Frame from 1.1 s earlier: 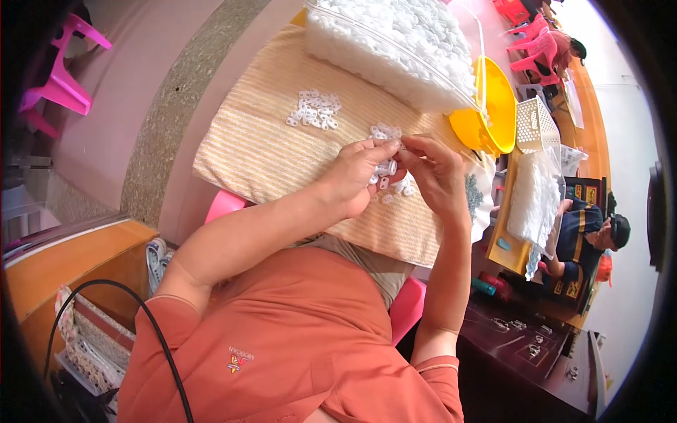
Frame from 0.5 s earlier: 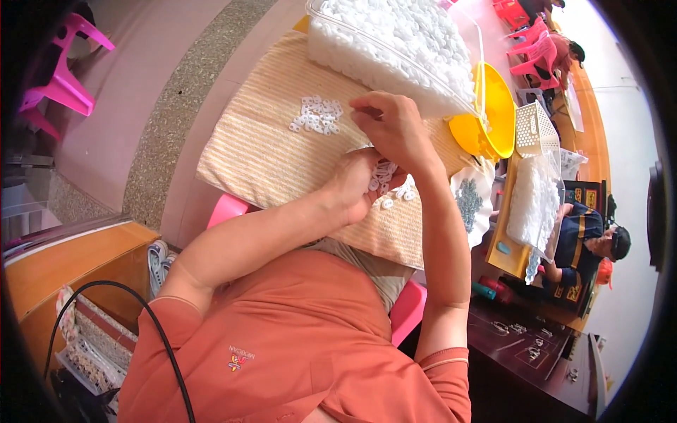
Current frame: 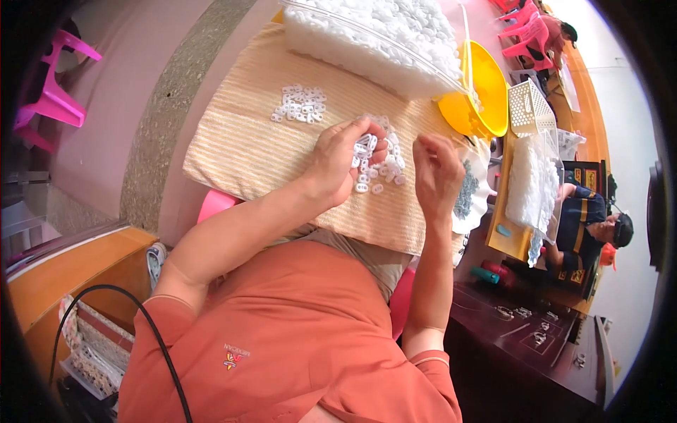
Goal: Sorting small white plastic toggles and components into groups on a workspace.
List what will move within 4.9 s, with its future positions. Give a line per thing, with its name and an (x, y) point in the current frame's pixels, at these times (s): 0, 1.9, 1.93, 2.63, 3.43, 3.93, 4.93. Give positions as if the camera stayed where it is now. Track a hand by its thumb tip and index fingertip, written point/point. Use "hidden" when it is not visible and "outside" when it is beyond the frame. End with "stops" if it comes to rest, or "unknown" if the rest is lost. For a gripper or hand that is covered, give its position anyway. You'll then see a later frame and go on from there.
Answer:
handful of white plastic toggles: (364, 151) (381, 155) (383, 155) (387, 156) hidden hidden hidden
left hand: (364, 118)/(376, 131) (380, 147)/(383, 133) (380, 149)/(383, 135) (382, 152)/(383, 150) (362, 128)/(360, 121) (337, 145)/(335, 136) (338, 144)/(336, 136)
right hand: (417, 145)/(420, 139) (379, 187)/(388, 176) (379, 187)/(387, 177) (379, 188)/(387, 177) (368, 187)/(376, 175) (359, 190)/(364, 178) (340, 178)/(347, 168)

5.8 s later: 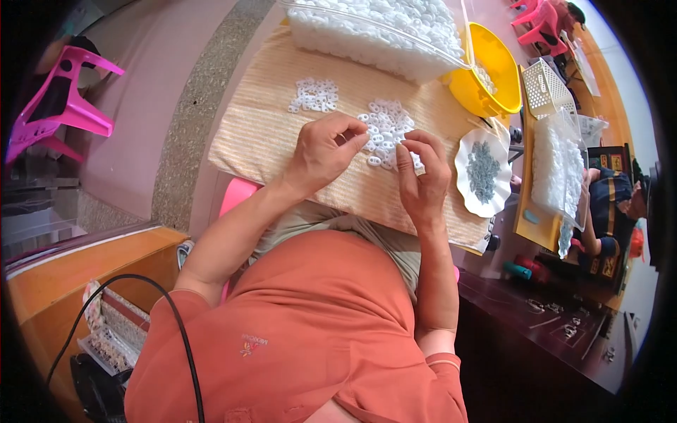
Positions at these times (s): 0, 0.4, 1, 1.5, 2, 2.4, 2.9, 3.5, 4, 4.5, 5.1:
small white plastic toggle insert: (368, 132) (373, 128) (380, 144) (377, 145) (379, 149) (382, 160) (387, 166) (389, 168) (390, 170) (390, 174) (392, 176)
left hand: (364, 138)/(363, 132) (369, 135)/(369, 126) (372, 144)/(374, 142) (368, 144)/(376, 139) (370, 150)/(374, 143) (375, 157)/(379, 152) (378, 165)/(382, 159) (381, 170)/(389, 163) (383, 174)/(390, 165) (384, 176)/(390, 168) (386, 178)/(391, 171)
right hand: (402, 150)/(407, 146) (382, 133)/(384, 130) (426, 176)/(430, 172) (489, 210)/(491, 206) (483, 209)/(485, 204) (478, 210)/(483, 203) (476, 210)/(483, 202) (472, 205)/(480, 196) (468, 203)/(476, 194) (464, 203)/(472, 198) (465, 205)/(468, 202)

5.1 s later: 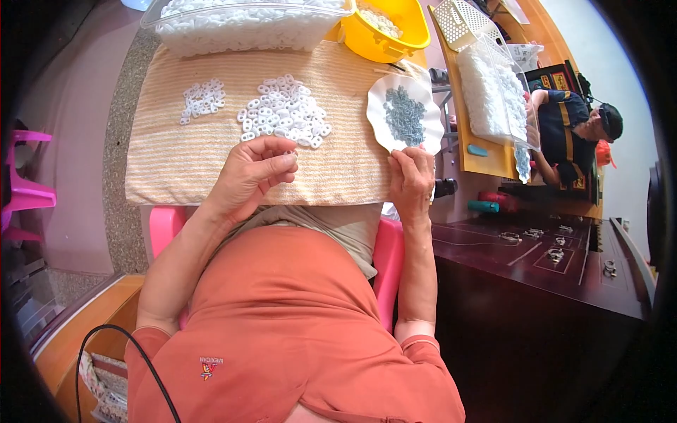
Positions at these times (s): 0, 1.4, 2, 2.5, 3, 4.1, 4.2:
small white plastic toggle insert: (295, 153) (314, 170) (338, 172) (337, 172) hidden hidden hidden
tiny metal spring: hidden (391, 149) (339, 169) (339, 171) hidden hidden hidden
left hand: (289, 157)/(293, 148) (304, 172)/(309, 163) (334, 178)/(338, 179) (333, 176)/(335, 181) stops
right hand: (395, 158)/(396, 154) (395, 152)/(394, 149) (343, 174)/(341, 171) (344, 174)/(338, 172) (341, 171)/(336, 179) (396, 144)/(398, 141) (402, 141)/(404, 138)

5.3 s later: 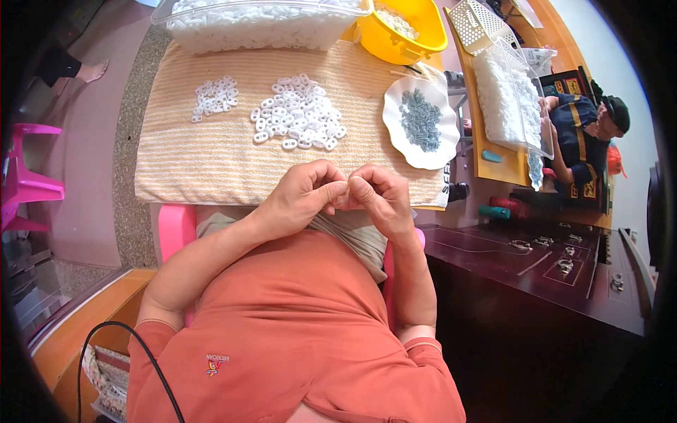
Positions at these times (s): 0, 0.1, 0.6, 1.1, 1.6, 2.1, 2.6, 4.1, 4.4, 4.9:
left hand: (344, 185)/(345, 191) (344, 185)/(346, 190) (342, 179)/(343, 184) (341, 178)/(343, 184) (343, 180)/(343, 185) (338, 174)/(342, 181) (338, 176)/(341, 175) stops
right hand: (353, 180)/(348, 185) (353, 180)/(348, 185) (351, 180)/(347, 181) (352, 179)/(347, 179) (414, 146)/(419, 147) (347, 187)/(346, 176) (352, 178)/(349, 173) (353, 176)/(349, 174) (351, 178)/(347, 176) (349, 178)/(345, 179)

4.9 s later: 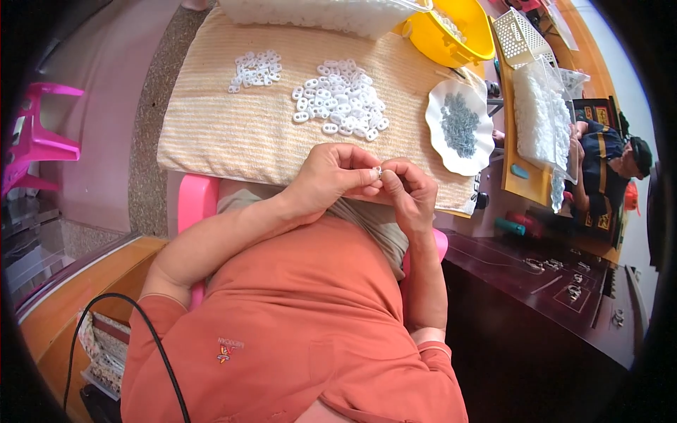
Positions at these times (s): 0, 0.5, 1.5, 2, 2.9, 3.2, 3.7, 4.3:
small white plastic toggle insert: (378, 171) (378, 176) (369, 155) (366, 149) stops
tiny metal spring: (381, 171) (382, 175) (375, 154) (372, 147) hidden hidden hidden hidden
left hand: (375, 172)/(379, 166) (376, 177)/(380, 170) (365, 156)/(367, 150) (358, 149)/(362, 142) stops
right hand: (386, 171)/(382, 172) (387, 175)/(382, 177) (383, 146)/(382, 133) (378, 144)/(377, 131) (386, 146)/(386, 130) (387, 146)/(386, 131) (392, 153)/(388, 136) (386, 147)/(387, 136)

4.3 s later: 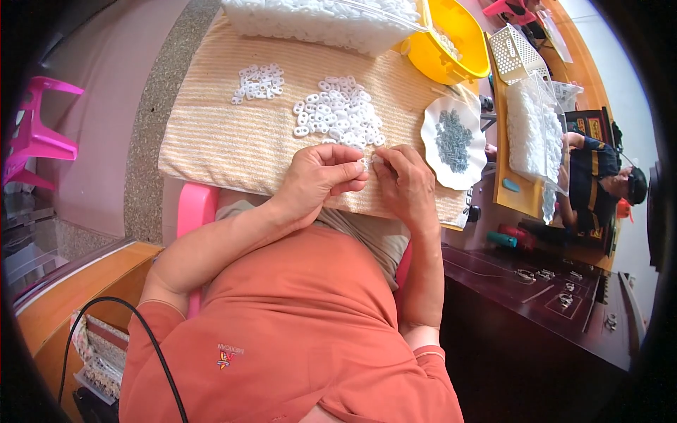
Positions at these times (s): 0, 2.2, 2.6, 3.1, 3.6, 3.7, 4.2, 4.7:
small white plastic toggle insert: (363, 163) (365, 169) (366, 170) (366, 171) (368, 173) (368, 173) (372, 176) (372, 178)
white oval two-hole toggle housing: (376, 158) (380, 168) (375, 169) (374, 171) (374, 172) stops
left hand: (356, 164)/(359, 157) (360, 170)/(364, 164) (362, 171)/(366, 164) (364, 172)/(367, 165) (364, 173)/(367, 168) (364, 173)/(367, 169) stops
right hand: (382, 163)/(383, 152) (381, 176)/(378, 157) (378, 177)/(374, 158) (377, 180)/(372, 160) (378, 181)/(373, 161) stops

